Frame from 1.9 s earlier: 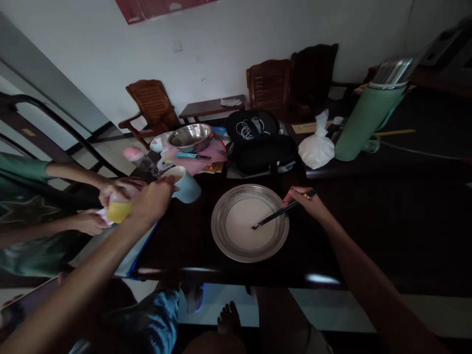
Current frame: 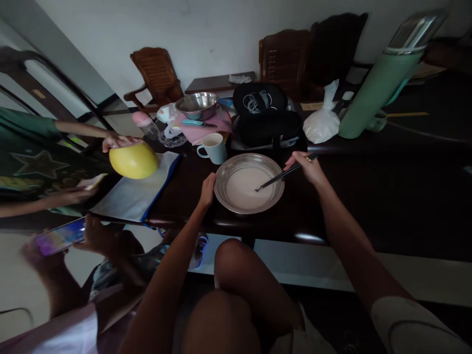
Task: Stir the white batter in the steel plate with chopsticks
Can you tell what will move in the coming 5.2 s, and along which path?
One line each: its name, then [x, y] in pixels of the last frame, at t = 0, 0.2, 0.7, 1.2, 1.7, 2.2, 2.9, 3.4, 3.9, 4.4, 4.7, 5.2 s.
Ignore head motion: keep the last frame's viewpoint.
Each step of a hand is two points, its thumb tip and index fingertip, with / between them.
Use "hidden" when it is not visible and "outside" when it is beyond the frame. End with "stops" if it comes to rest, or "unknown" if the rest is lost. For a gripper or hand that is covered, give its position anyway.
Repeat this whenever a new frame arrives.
black chopsticks: [285, 173] [274, 179] [273, 178] [276, 167] [283, 174] [274, 175] [278, 165] [279, 171] [271, 174] [278, 168] [273, 172] [281, 168]
right hand: [290, 153]/[284, 165] [280, 162]/[276, 170] [282, 160]/[277, 168] [281, 152]/[277, 162] [287, 152]/[281, 162] [281, 160]/[283, 158] [284, 156]/[291, 155] [290, 152]/[288, 161] [283, 157]/[279, 166] [286, 154]/[280, 165] [282, 158]/[276, 168] [287, 155]/[280, 166]

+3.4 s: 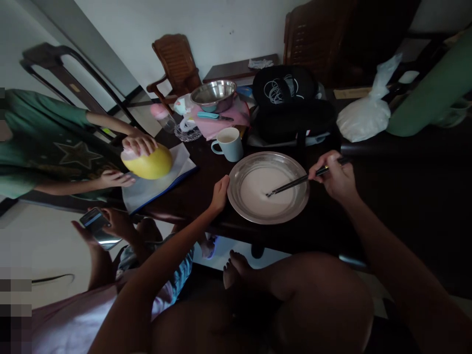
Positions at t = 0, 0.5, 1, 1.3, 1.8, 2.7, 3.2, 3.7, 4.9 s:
black chopsticks: [305, 178] [295, 180] [304, 174] [297, 178] [308, 174] [310, 180] [301, 180] [296, 174] [302, 173]
right hand: [324, 156]/[318, 166] [313, 162]/[305, 171] [316, 158]/[306, 170] [311, 162]/[302, 173] [318, 159]/[306, 170] [320, 157]/[310, 171] [316, 159]/[305, 171] [313, 160]/[302, 172] [318, 157]/[307, 168]

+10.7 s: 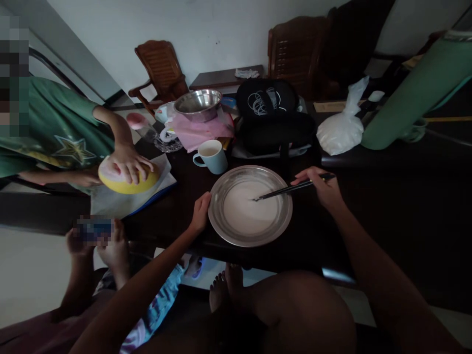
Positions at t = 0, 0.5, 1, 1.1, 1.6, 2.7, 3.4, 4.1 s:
black chopsticks: [294, 188] [295, 193] [284, 197] [284, 191] [292, 190] stops
left hand: [212, 193]/[209, 206] [212, 193]/[209, 206] [212, 193]/[208, 206] [212, 193]/[209, 206] [212, 193]/[208, 206] [213, 193]/[209, 206] [213, 194]/[208, 206] [206, 190]/[203, 186]
right hand: [305, 171]/[294, 180] [304, 172]/[294, 181] [297, 178]/[289, 185] [297, 177]/[289, 183] [301, 174]/[292, 182] stops

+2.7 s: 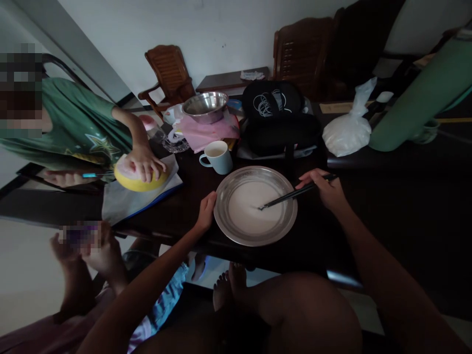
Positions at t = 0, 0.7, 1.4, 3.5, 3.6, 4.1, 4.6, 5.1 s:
left hand: [218, 192]/[214, 205] [218, 193]/[213, 205] [212, 189]/[209, 185] [207, 195]/[204, 185] [205, 187]/[202, 178] [218, 186]/[214, 199] stops

